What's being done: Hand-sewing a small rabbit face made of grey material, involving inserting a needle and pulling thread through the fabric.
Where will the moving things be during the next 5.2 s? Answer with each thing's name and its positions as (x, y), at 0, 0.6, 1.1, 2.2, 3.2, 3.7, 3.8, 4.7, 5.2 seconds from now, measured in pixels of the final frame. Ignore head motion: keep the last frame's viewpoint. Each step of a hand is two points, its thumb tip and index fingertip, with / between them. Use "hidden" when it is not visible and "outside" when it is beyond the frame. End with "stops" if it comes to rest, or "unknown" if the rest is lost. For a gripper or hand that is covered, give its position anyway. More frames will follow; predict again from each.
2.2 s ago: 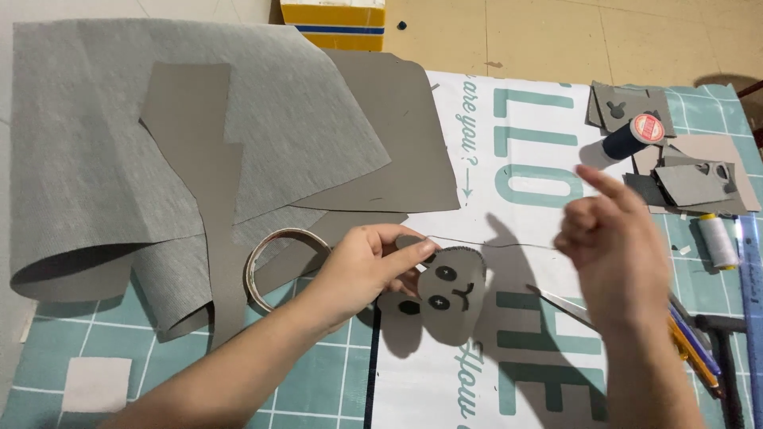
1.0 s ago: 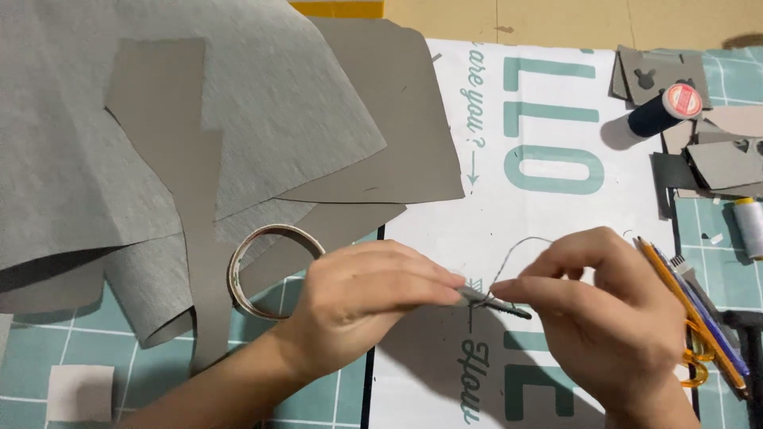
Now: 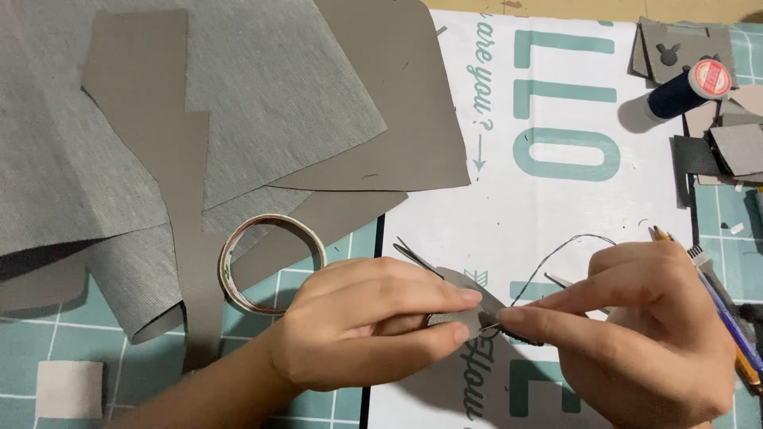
grey fabric rabbit face: (475, 300) (483, 319) (470, 348) (455, 331) (459, 329) (452, 343) (450, 344) (455, 388) (449, 346)
sewing needle with black thread: (491, 327) (487, 325) (472, 280) (447, 273) (452, 266) (453, 271) (451, 274) (477, 244) (455, 283)
left hand: (467, 323)/(462, 308) (435, 324)/(464, 314) (450, 286)/(454, 282) (437, 280)/(435, 277) (445, 267)/(417, 273) (446, 270)/(420, 279) (445, 274)/(426, 279) (445, 311)/(424, 313) (443, 292)/(423, 292)
right hand: (551, 294)/(509, 303) (564, 276)/(501, 305) (478, 269)/(475, 274) (440, 269)/(440, 272) (457, 272)/(457, 274) (474, 277)/(474, 295) (485, 279)/(454, 304) (497, 236)/(471, 231) (452, 319)/(455, 307)

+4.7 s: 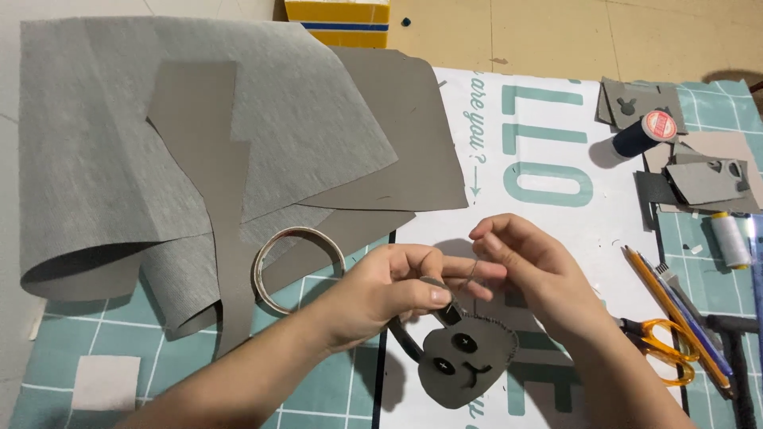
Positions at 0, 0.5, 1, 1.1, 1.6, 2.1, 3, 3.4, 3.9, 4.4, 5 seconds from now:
grey fabric rabbit face: (460, 356) (454, 330) (455, 335) (452, 330) (453, 337) (457, 350) (457, 415) (458, 349) (445, 343) (437, 347) (443, 356)
sewing needle with black thread: (475, 254) (457, 278) (461, 293) (463, 288) (457, 296) (514, 261) (609, 217) (549, 254) (470, 281) (483, 283) (490, 281)
left hand: (452, 293)/(434, 300) (448, 286)/(432, 287) (451, 293)/(427, 297) (446, 284)/(425, 290) (452, 298)/(433, 301) (455, 299)/(433, 302) (452, 361)/(433, 342) (463, 298)/(461, 290) (460, 288)/(457, 284) (459, 302)/(457, 300) (467, 317)/(423, 321)
right hand: (491, 246)/(469, 244) (456, 308)/(458, 297) (503, 282)/(490, 315) (488, 296)/(485, 301) (489, 278)/(479, 308) (550, 241)/(546, 249) (585, 218)/(628, 195) (562, 235)/(561, 232) (477, 289)/(477, 289) (487, 280)/(513, 300) (507, 254)/(522, 273)

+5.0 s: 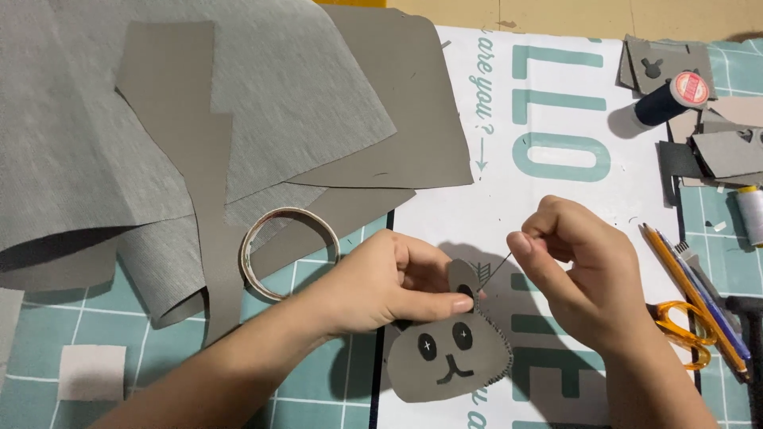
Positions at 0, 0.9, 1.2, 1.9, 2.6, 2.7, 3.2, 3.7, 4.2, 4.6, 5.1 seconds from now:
grey fabric rabbit face: (446, 350) (457, 317) (467, 304) (448, 278) (479, 284) (481, 297) (510, 266) (492, 269) (491, 270) (495, 298) (503, 348)
sewing needle with black thread: (498, 267) (488, 247) (473, 248) (465, 229) (502, 227) (504, 229) (548, 273) (507, 315) (499, 312) (495, 297) (479, 283)
left hand: (472, 308)/(424, 313) (460, 273)/(468, 258) (453, 253)/(452, 250) (441, 241)/(434, 239) (445, 235)/(462, 235) (451, 246)/(465, 241) (436, 275)/(470, 273) (470, 312)/(473, 282) (472, 312)/(474, 282) (463, 299)/(472, 293) (469, 292)/(465, 288)
right hand: (518, 237)/(533, 258) (501, 237)/(519, 262) (482, 243)/(496, 281) (485, 234)/(468, 247) (525, 228)/(518, 248) (532, 225)/(522, 239) (609, 264)/(617, 248) (569, 280)/(529, 297) (560, 285)/(519, 295) (540, 265)/(514, 284) (495, 282)/(488, 284)

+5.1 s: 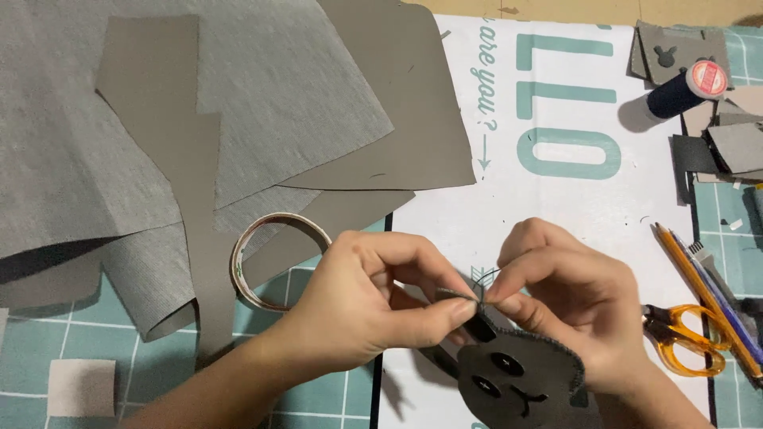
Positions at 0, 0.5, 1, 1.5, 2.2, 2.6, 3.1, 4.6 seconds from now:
grey fabric rabbit face: (507, 374) (484, 333) (489, 328) (479, 315) (485, 329) (472, 324) (478, 343) (473, 412)
sewing needle with black thread: (480, 298) (461, 258) (457, 258) (453, 242) (451, 245) (493, 241) (476, 284) (732, 180)
left hand: (469, 311)/(466, 306) (454, 276)/(443, 273) (452, 269)/(438, 267) (444, 253)/(431, 260) (451, 268)/(437, 268) (452, 265)/(440, 271) (461, 286)/(449, 286) (475, 349)/(473, 344)
right hand: (498, 297)/(491, 299) (474, 276)/(465, 264) (465, 301)/(469, 280) (464, 294)/(462, 264) (461, 304)/(463, 278) (504, 249)/(502, 242) (492, 277)/(490, 285) (695, 194)/(758, 166)

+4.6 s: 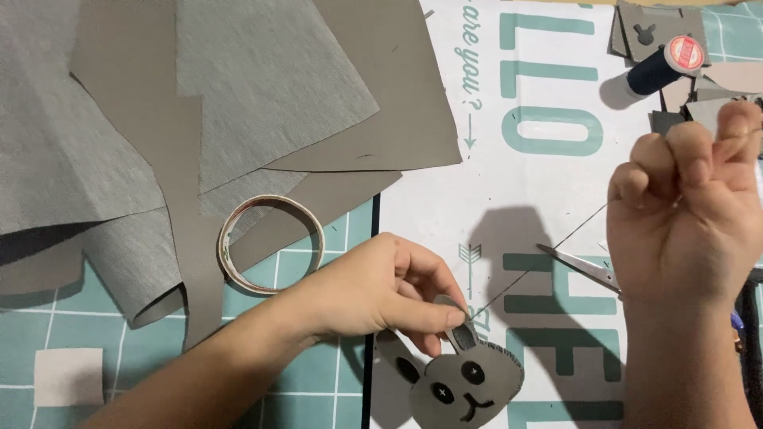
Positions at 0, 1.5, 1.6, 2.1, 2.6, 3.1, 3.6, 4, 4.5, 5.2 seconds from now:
grey fabric rabbit face: (460, 383) (417, 263) (419, 248) (427, 219) (425, 237) (417, 233) (426, 231) (432, 228) (429, 250) (425, 255)
sewing needle with black thread: (703, 149) (452, 230) (458, 228) (465, 203) (473, 198) (470, 203) (475, 193) (481, 188) (470, 209) (462, 221)
left hand: (461, 323)/(460, 318) (400, 174)/(416, 214) (375, 153)/(410, 181) (421, 214)/(413, 153) (426, 230)/(421, 154) (415, 214)/(405, 140) (419, 223)/(408, 147) (426, 234)/(411, 149) (434, 231)/(443, 191) (448, 247)/(443, 193)
right hand: (669, 165)/(727, 134) (448, 247)/(481, 266) (454, 241)/(487, 262) (461, 217)/(492, 239) (468, 214)/(467, 222) (467, 217)/(467, 226) (474, 206)/(469, 218) (478, 201)/(472, 214) (467, 224)/(461, 241) (462, 233)/(455, 246)

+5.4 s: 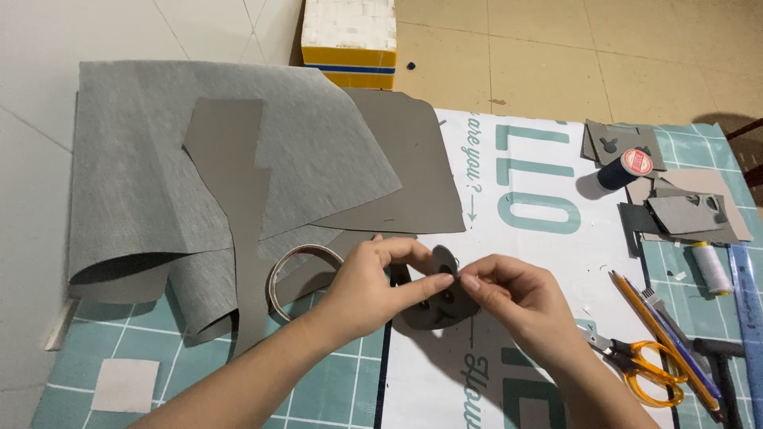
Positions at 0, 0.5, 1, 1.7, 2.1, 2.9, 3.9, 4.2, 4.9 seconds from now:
grey fabric rabbit face: (435, 300) (449, 329) (453, 330) (453, 327) (453, 327) (442, 328) (446, 283) (434, 275) (439, 277)
left hand: (449, 281)/(439, 275) (454, 292)/(447, 284) (439, 281)/(445, 276) (434, 280)/(443, 278) (433, 273)/(441, 275) (432, 271)/(442, 269) (446, 275)/(455, 249) (444, 271)/(466, 265) (458, 279)/(446, 270)
right hand: (465, 280)/(456, 286) (464, 292)/(464, 299) (470, 287)/(468, 285) (466, 282)/(464, 281) (466, 282)/(465, 283) (464, 283)/(463, 283) (471, 285)/(474, 290) (473, 286)/(478, 292) (467, 292)/(469, 294)

